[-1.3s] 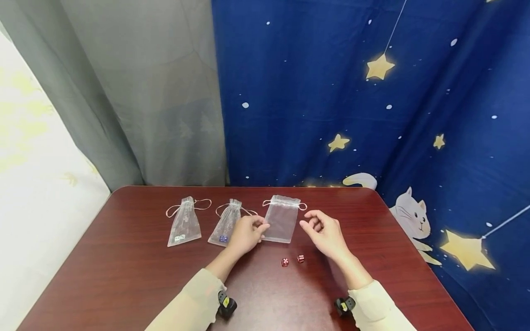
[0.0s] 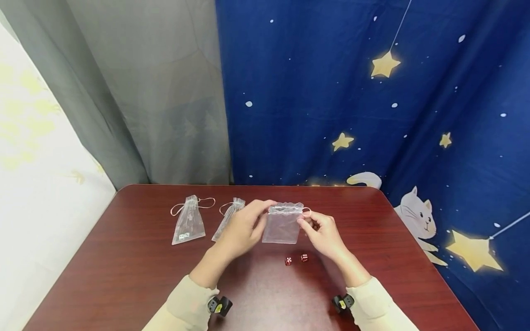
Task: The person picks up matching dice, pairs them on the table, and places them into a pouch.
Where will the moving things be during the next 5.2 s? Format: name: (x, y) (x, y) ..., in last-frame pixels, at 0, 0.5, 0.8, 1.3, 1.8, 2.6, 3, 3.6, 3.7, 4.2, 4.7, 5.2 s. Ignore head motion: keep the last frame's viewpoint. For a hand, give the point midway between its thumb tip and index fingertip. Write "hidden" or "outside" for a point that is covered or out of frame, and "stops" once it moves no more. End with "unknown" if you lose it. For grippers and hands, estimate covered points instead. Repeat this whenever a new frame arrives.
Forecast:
sheer white drawstring pouch: (282, 223) (278, 230) (274, 230) (268, 229) (263, 226) (261, 229) (260, 231) (263, 234) (263, 234) (266, 235) (275, 235) (267, 234)
red die: (289, 260) (289, 260) (289, 260) (289, 260) (289, 260) (289, 260) (290, 252) (296, 223) (296, 219) (290, 209) (276, 211) (255, 250)
left hand: (266, 209) (263, 219) (258, 217) (250, 216) (244, 213) (244, 217) (244, 217) (248, 220) (249, 221) (251, 222) (257, 221) (256, 221)
right hand: (294, 222) (284, 227) (282, 231) (280, 254) (280, 262) (282, 266) (283, 258) (289, 229) (289, 225) (283, 214) (270, 215) (272, 211)

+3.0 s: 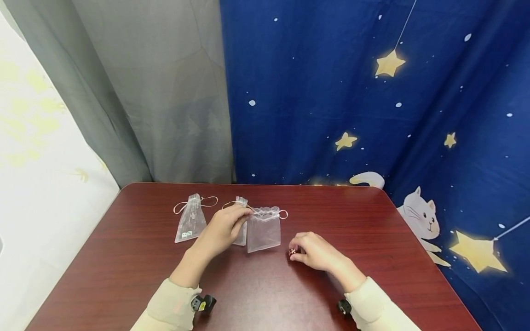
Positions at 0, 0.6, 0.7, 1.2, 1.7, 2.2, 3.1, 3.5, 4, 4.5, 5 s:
sheer white drawstring pouch: (263, 230) (266, 233) (267, 233) (269, 234) (278, 234) (270, 233) stops
red die: (292, 251) (298, 222) (299, 219) (292, 208) (279, 210) (258, 249) stops
left hand: (247, 217) (250, 219) (251, 220) (254, 221) (260, 220) (259, 220) (254, 220) stops
right hand: (286, 257) (292, 228) (292, 224) (286, 214) (273, 215) (275, 210) (297, 214) (300, 223) (303, 238) (300, 252) (298, 262)

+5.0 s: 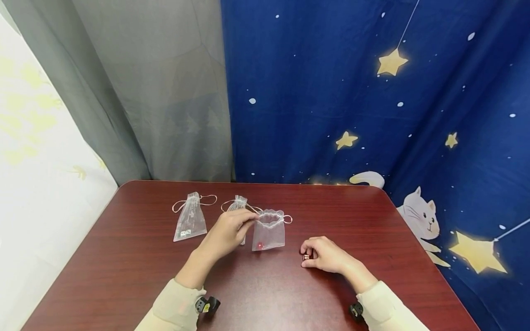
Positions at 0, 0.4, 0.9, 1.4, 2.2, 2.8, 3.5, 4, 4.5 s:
sheer white drawstring pouch: (269, 230) (269, 231) (269, 230) (269, 231) (274, 232) (269, 230) (279, 225) (282, 222) (277, 223)
red die: (260, 246) (260, 246) (259, 246) (259, 246) (266, 247) (264, 245) (272, 240) (277, 236) (268, 237)
red die: (306, 257) (306, 255) (305, 224) (300, 204) (285, 227) (274, 245) (278, 239) (284, 235) (276, 238)
right hand: (298, 261) (299, 260) (297, 229) (291, 210) (272, 216) (276, 223) (287, 213) stops

